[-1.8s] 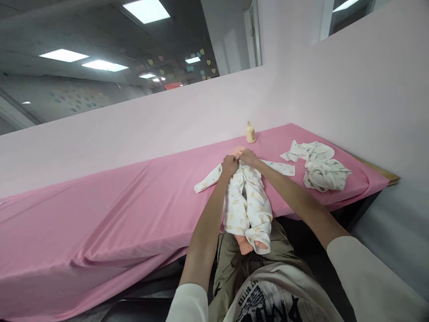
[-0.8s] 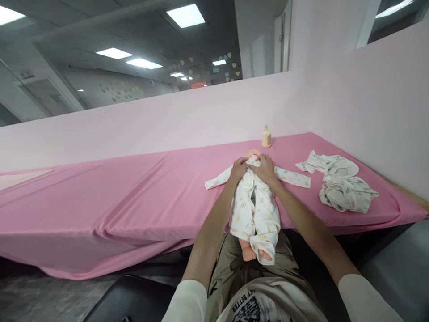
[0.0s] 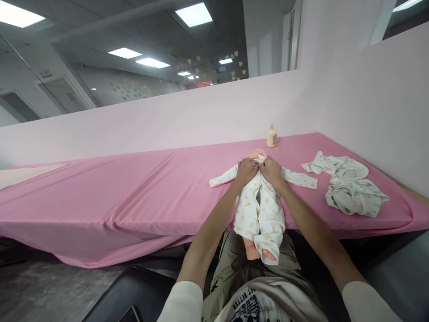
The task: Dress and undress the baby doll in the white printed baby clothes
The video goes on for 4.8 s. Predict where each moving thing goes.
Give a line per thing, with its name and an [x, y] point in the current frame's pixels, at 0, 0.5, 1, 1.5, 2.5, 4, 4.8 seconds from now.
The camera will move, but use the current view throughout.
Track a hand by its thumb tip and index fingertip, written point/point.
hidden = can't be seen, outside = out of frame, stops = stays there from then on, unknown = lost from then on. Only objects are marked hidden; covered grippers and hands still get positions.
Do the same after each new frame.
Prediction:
left hand: [256, 167]/[258, 165] [262, 164]/[260, 168] [258, 165]/[260, 168] [258, 164]/[260, 168] [256, 165]/[258, 169] [255, 174]/[260, 177] [215, 170]/[215, 169]
right hand: [262, 164]/[262, 168] [264, 165]/[268, 168] [263, 165]/[264, 168] [265, 167]/[266, 169] [258, 172]/[264, 170] [262, 175]/[264, 179] [307, 173]/[308, 171]

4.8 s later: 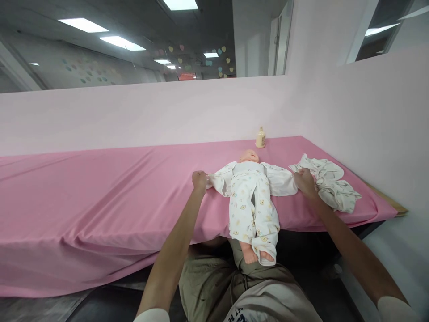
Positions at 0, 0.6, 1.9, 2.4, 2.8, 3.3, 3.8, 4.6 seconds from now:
white printed baby top: [258, 178] [262, 177] [228, 184] [227, 187] [224, 191] [227, 187] [223, 190] hidden
left hand: [205, 172]/[205, 170] [218, 162]/[219, 165] [205, 179]/[204, 183] [215, 177]/[215, 186] [215, 179]/[214, 186] [209, 179]/[208, 184] [209, 179]/[206, 184] [220, 160]/[221, 159]
right hand: [296, 175]/[296, 173] [278, 161]/[278, 165] unknown

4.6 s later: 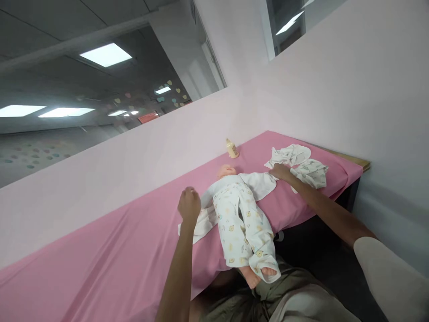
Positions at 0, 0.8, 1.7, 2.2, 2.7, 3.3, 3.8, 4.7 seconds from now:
left hand: [193, 192]/[194, 190] [238, 183]/[242, 180] [255, 180]/[255, 177] [249, 179]/[250, 172] [250, 180]/[251, 173] [253, 179]/[258, 180] [256, 176]/[256, 171] [258, 173]/[252, 171]

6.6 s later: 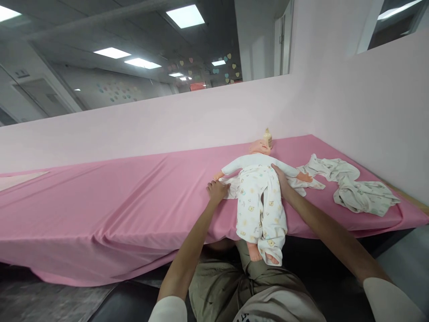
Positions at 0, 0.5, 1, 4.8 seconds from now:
white printed baby top: [233, 188] [223, 188] [211, 187] [194, 188]
white printed baby pants: [261, 207] [261, 207] [261, 207] [254, 216]
right hand: [270, 165]/[260, 171] [274, 162]/[265, 165] [276, 160]/[267, 163] [260, 177]/[263, 177]

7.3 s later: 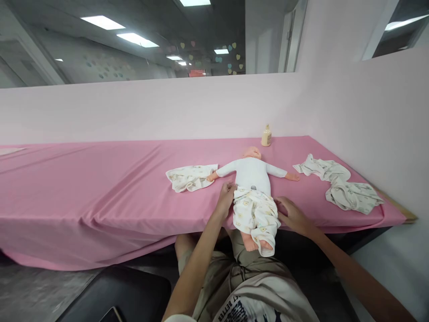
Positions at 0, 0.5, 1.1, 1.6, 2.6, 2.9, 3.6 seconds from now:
white printed baby pants: [256, 216] [257, 220] [259, 222] [261, 224] [261, 242] [261, 243] [266, 247]
left hand: [237, 187]/[236, 184] [246, 226]/[236, 203] [256, 256]/[239, 208] [255, 244]/[246, 219] [251, 246]/[244, 236] [252, 250]/[245, 238] [252, 253]/[253, 248]
right hand: [274, 211]/[271, 201] [273, 207]/[269, 201] [274, 209]/[268, 202] [274, 208]/[271, 208] [280, 229]/[275, 238] [267, 255]/[268, 232] [268, 253]/[270, 250]

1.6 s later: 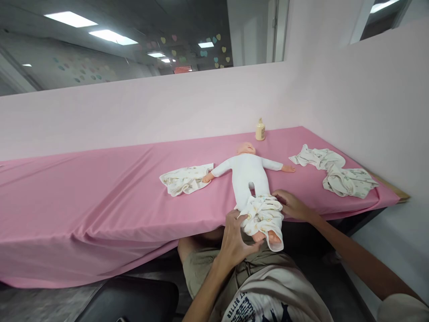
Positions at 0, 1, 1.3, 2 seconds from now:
white printed baby pants: [262, 219] [264, 236] [263, 238] [268, 241]
left hand: [257, 239]/[247, 216] [254, 242]/[246, 233] [255, 246]/[247, 234] [256, 249]/[256, 244]
right hand: [273, 202]/[270, 202] [281, 222]/[277, 231] [270, 249]/[269, 226] [272, 246]/[273, 243]

